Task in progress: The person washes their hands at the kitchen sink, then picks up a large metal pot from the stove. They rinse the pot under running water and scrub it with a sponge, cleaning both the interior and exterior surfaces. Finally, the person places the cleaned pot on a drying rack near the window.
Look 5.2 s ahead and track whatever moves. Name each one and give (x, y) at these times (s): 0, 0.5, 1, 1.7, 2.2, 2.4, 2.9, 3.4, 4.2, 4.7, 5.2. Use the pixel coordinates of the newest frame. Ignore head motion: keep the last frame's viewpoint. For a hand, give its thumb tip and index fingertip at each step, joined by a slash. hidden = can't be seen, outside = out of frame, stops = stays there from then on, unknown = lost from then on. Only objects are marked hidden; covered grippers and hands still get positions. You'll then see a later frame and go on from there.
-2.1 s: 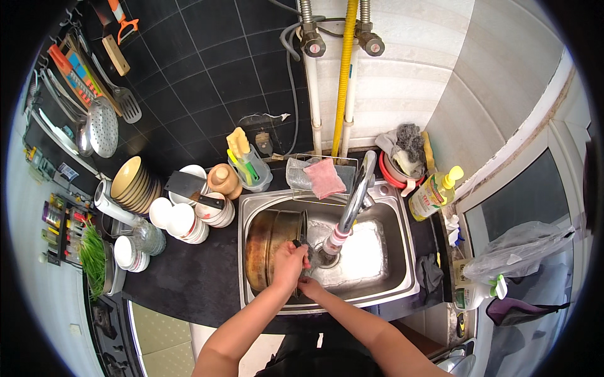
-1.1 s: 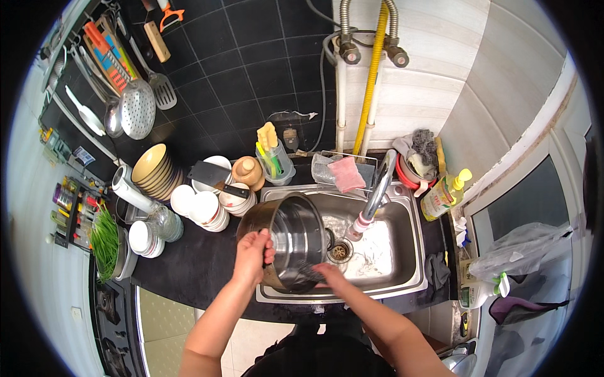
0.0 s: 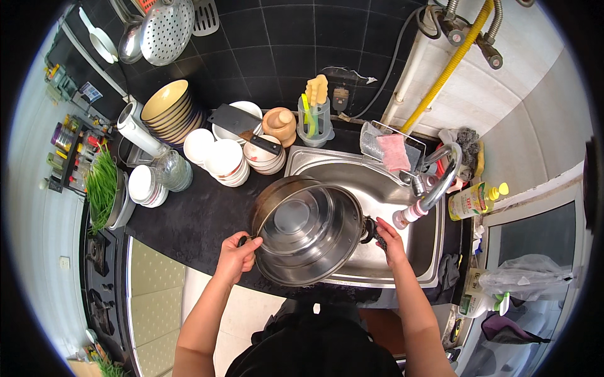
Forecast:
large steel pot with black handles: (306, 232) (305, 232) (307, 229) (330, 227) (333, 225) (338, 225) (348, 230) (337, 234) (353, 225) (352, 231) (346, 230)
steel wool scrubber: (379, 237) (379, 238) (382, 228) (401, 201) (401, 201) (400, 200) (401, 228) (385, 239) (403, 245) (421, 233) (405, 215)
chrome faucet with pink nozzle: (441, 186) (441, 186) (441, 186) (439, 185) (440, 184) (440, 184) (440, 183) (440, 183) (440, 183) (440, 183) (434, 170)
left hand: (259, 238)/(245, 247) (256, 246)/(239, 252) (267, 245)/(251, 251) (283, 229)/(274, 238) (288, 226)/(280, 237) (294, 226)/(285, 236) (305, 226)/(293, 237) (297, 228)/(282, 239) (307, 204)/(305, 212) (315, 209)/(313, 213) (308, 218)/(300, 202)
right hand: (379, 228)/(377, 221) (378, 231)/(375, 222) (389, 227)/(388, 221) (421, 193)/(414, 201) (421, 196)/(414, 201) (421, 196)/(414, 202) (402, 217)/(406, 213) (385, 227)/(388, 216) (406, 233)/(406, 229) (408, 234)/(416, 222) (386, 214)/(399, 198)

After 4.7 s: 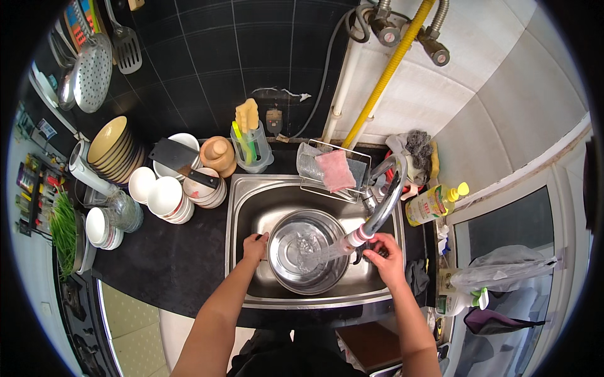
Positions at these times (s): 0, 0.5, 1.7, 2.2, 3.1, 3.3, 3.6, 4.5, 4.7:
steel wool scrubber: (377, 249) (354, 236) (301, 269) (300, 265) (325, 236) (289, 275) (268, 231) (295, 290) (323, 271)
chrome faucet with pink nozzle: (391, 198) (379, 185) (405, 194) stops
left hand: (267, 234)/(265, 239) (263, 244)/(252, 229) (265, 254)/(253, 236) (267, 254)/(253, 236) (269, 253)/(255, 238) (267, 251)/(255, 239) (260, 248)/(254, 238) (257, 244)/(256, 239) (261, 249)/(256, 240)
right hand: (363, 252)/(370, 238) (333, 238)/(346, 219) (300, 281)/(300, 280) (297, 281)/(299, 267) (316, 249)/(317, 243) (293, 277)/(292, 273) (266, 248)/(264, 238) (298, 284)/(296, 286) (311, 272)/(309, 271)

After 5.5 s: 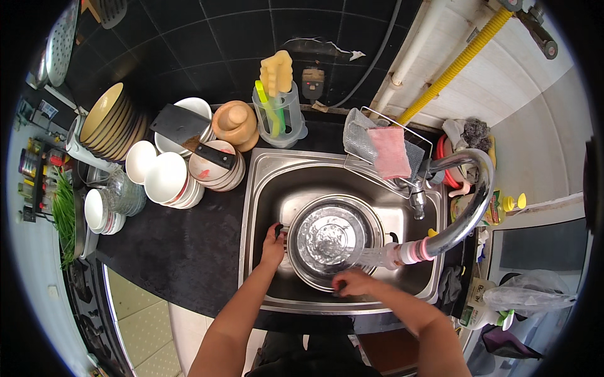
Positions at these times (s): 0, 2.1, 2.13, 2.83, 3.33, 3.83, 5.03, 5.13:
steel wool scrubber: (340, 286) (292, 232) (293, 239) (302, 239) (314, 208) (341, 231) (357, 225) (380, 232)
right hand: (341, 294)/(338, 286) (295, 239)/(299, 234) (294, 245)/(297, 240) (298, 239)/(301, 234) (310, 205)/(321, 206) (335, 237)/(345, 229) (357, 238)/(359, 232) (379, 246)/(380, 240)

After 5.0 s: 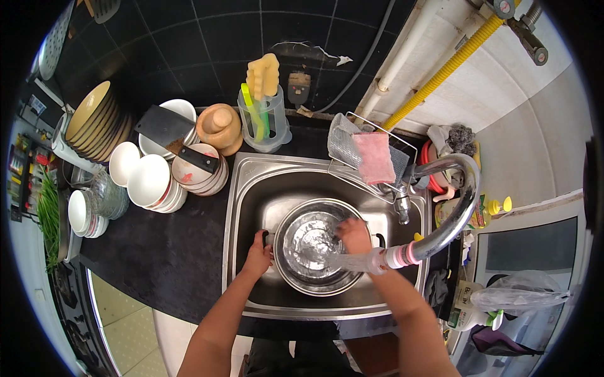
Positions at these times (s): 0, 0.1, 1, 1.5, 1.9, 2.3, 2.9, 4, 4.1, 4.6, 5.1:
large steel pot with black handles: (320, 247) (321, 246) (322, 247) (325, 250) (325, 251) (343, 266) (319, 263) (274, 276) (277, 278) (327, 305) (376, 304)
steel wool scrubber: (340, 231) (363, 237) (295, 242) (291, 269) (346, 273) (387, 287) (415, 177) (403, 168) stops
left hand: (269, 247)/(266, 231) (270, 247)/(267, 231) (269, 247)/(267, 233) (277, 241)/(274, 249) (326, 256)/(309, 263) (345, 282)/(325, 281) (323, 261)/(304, 265) (213, 204)/(215, 221) (217, 202)/(214, 220) (275, 230)/(280, 236) (329, 228)/(329, 239)
right hand: (340, 244)/(343, 238) (363, 251)/(363, 245) (297, 251)/(294, 239) (290, 274)/(288, 259) (347, 278)/(344, 263) (393, 284)/(391, 275) (410, 214)/(413, 190) (343, 264)/(336, 261) (345, 275)/(339, 272) (414, 316)/(405, 308) (446, 331)/(445, 315)

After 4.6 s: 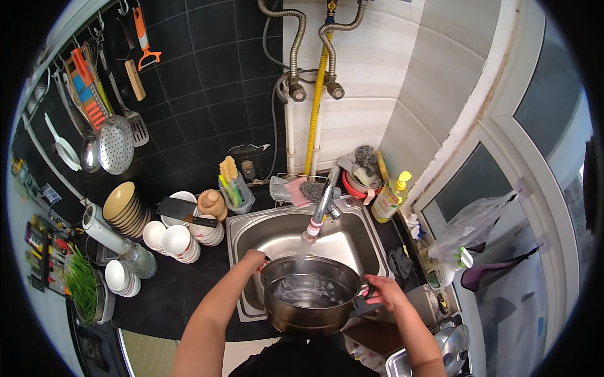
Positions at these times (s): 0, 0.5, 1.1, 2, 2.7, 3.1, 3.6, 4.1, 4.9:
large steel pot with black handles: (310, 294) (343, 282) (283, 278) (260, 273) (259, 272) (262, 274) (269, 277) (263, 267) (262, 272)
left hand: (263, 259)/(267, 262) (296, 247)/(298, 254) (234, 261)/(226, 271) (246, 297)/(249, 308) (246, 237)/(232, 228) (267, 217)/(254, 212) (264, 228)/(255, 241) (246, 257)/(245, 270) (227, 277)/(222, 289)
right hand: (372, 278)/(365, 277) (402, 278)/(400, 270) (339, 259)/(336, 254) (293, 286)/(291, 284) (289, 260)/(290, 256) (288, 254)/(285, 250) (280, 239)/(277, 234) (294, 274)/(298, 259) (308, 256)/(307, 262)

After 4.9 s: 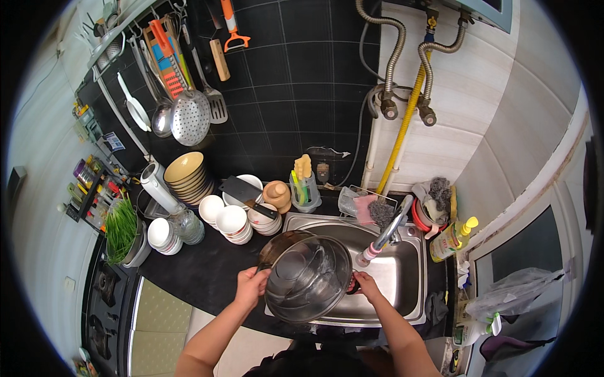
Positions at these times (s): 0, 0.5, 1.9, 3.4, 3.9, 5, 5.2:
large steel pot with black handles: (305, 275) (301, 279) (290, 257) (272, 263) (252, 291) (241, 287) (241, 287)
left hand: (269, 271)/(260, 281) (280, 264)/(274, 274) (249, 308)/(238, 310) (217, 288)/(218, 269) (201, 292)/(206, 289) (228, 265)/(223, 236) (274, 304)/(283, 273)
right hand: (355, 273)/(351, 277) (347, 287)/(347, 279) (340, 260)/(339, 259) (341, 285)/(350, 283) (322, 292)/(326, 274) (328, 327)/(354, 319) (343, 360)/(368, 353)

